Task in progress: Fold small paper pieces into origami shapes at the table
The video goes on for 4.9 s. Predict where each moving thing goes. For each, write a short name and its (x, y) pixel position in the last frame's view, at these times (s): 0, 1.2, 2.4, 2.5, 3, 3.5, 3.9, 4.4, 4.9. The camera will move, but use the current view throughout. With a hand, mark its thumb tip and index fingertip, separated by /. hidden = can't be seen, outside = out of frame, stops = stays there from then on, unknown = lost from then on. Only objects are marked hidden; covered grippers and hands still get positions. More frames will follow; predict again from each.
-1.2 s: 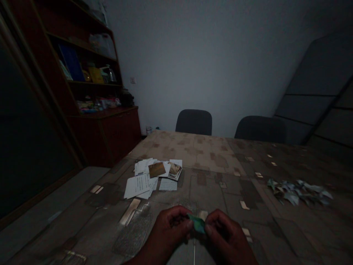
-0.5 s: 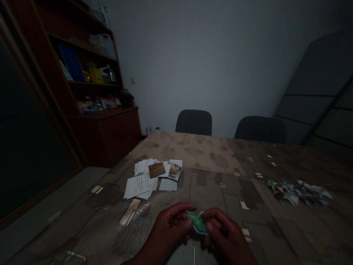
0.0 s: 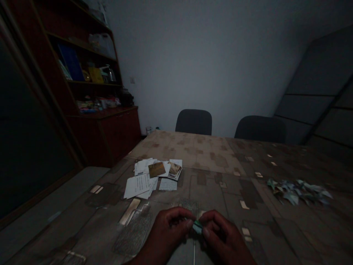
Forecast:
left hand: (194, 221)/(193, 222) (193, 219)/(195, 219) (193, 223)/(197, 218) (193, 222)/(197, 219) (194, 223)/(196, 221) (193, 224)/(196, 220) (193, 224)/(193, 211) (193, 217)/(192, 219) (194, 231)/(193, 236)
right hand: (204, 227)/(201, 229) (205, 224)/(202, 223) (206, 224)/(202, 228) (206, 225)/(202, 228) (206, 224)/(203, 229) (204, 228)/(202, 228) (202, 229)/(203, 229) (201, 227)/(203, 227) (199, 232)/(202, 240)

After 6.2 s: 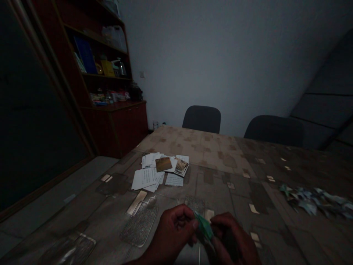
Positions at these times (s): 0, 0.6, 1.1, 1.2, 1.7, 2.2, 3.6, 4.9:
small green folded origami paper: (205, 226) (205, 228) (205, 232) (205, 232) (203, 232) (204, 230) (202, 231) (204, 234)
left hand: (200, 221)/(195, 227) (201, 221)/(198, 227) (202, 222)/(199, 228) (203, 223)/(199, 229) (203, 228)/(198, 225) (203, 232)/(198, 230) (202, 231)/(197, 225) (200, 242)/(201, 241)
right hand: (215, 235)/(211, 229) (215, 231)/(211, 233) (213, 232)/(210, 234) (214, 231)/(209, 233) (206, 236)/(205, 229) (206, 234)/(205, 229) (206, 233)/(206, 231) (207, 236)/(209, 243)

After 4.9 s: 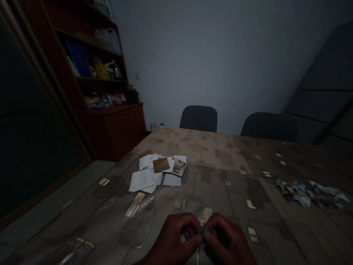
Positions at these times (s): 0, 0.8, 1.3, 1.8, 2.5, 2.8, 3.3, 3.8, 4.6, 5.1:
small green folded origami paper: (202, 232) (205, 230) (207, 227) (208, 223) (213, 215) (208, 223) (209, 224) (210, 226) (208, 228) (208, 221)
left hand: (199, 240)/(200, 239) (202, 238)/(199, 232) (200, 235)/(200, 237) (200, 234)/(199, 232) (194, 221)/(193, 223) (203, 236)/(202, 221) (206, 231)/(201, 229) (207, 228)/(201, 232) (207, 232)/(202, 236) (205, 219)/(199, 228)
right hand: (205, 234)/(207, 241) (210, 224)/(210, 231) (213, 218)/(214, 228) (215, 216)/(216, 224) (219, 207)/(220, 215) (217, 216)/(217, 224) (216, 218)/(217, 225) (216, 219)/(216, 225) (214, 221)/(214, 228) (213, 213)/(215, 221)

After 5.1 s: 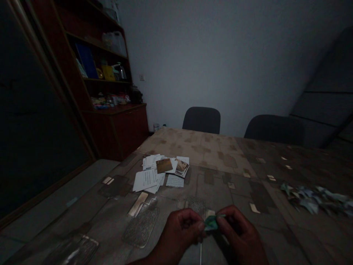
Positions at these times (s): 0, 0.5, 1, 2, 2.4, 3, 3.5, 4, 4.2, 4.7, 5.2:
small green folded origami paper: (211, 223) (207, 224) (205, 231) (205, 224) (205, 227) (203, 221) (206, 229) (207, 234) (206, 233) (204, 229) (205, 234)
left hand: (208, 221)/(201, 230) (207, 228)/(198, 233) (204, 234)/(201, 233) (204, 221)/(197, 228) (206, 225)/(198, 232) (201, 219)/(195, 226) (207, 231)/(203, 235) (209, 240)/(202, 241) (210, 235)/(199, 238) (211, 236)/(201, 240) (214, 239)/(204, 245)
right hand: (217, 215)/(218, 223) (208, 228)/(209, 235) (205, 236)/(212, 248) (208, 229)/(209, 236) (209, 228)/(211, 237) (211, 225)/(211, 231) (212, 226)/(211, 232) (213, 229)/(217, 239) (211, 228)/(212, 237) (211, 230)/(208, 234) (213, 228)/(214, 243)

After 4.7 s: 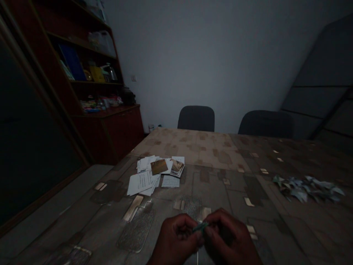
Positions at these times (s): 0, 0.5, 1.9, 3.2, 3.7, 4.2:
small green folded origami paper: (201, 227) (201, 232) (206, 234) (212, 228) (209, 232) (216, 233)
left hand: (207, 234)/(198, 238) (210, 236)/(201, 244) (209, 238)/(202, 246) unknown
right hand: (207, 227)/(205, 232) (209, 226)/(210, 240) (206, 217)/(212, 231) (210, 207)/(222, 224) (207, 215)/(215, 233) (212, 209)/(224, 230)

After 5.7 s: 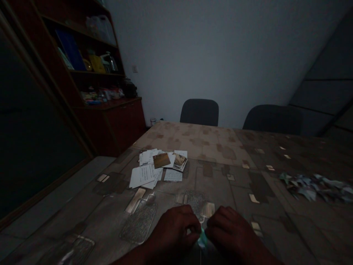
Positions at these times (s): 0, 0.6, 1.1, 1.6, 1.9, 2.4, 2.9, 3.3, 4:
small green folded origami paper: (203, 239) (202, 239) (202, 238) (200, 237) (200, 238) (199, 238) (200, 240) (199, 236) (201, 229)
left hand: (194, 236)/(200, 238) (194, 254)/(200, 238) (194, 234)/(195, 236) (192, 234)/(193, 234) (193, 232)/(193, 234) (191, 232)/(191, 233) (191, 235)/(195, 232) (187, 228)/(192, 230) (195, 225)/(194, 230)
right hand: (209, 230)/(209, 237) (206, 236)/(205, 240) (206, 233)/(208, 240) (206, 229)/(206, 234) (206, 228)/(205, 231) (209, 230)/(206, 230) (205, 228)/(203, 231) (202, 232)/(203, 234) (207, 222)/(205, 230)

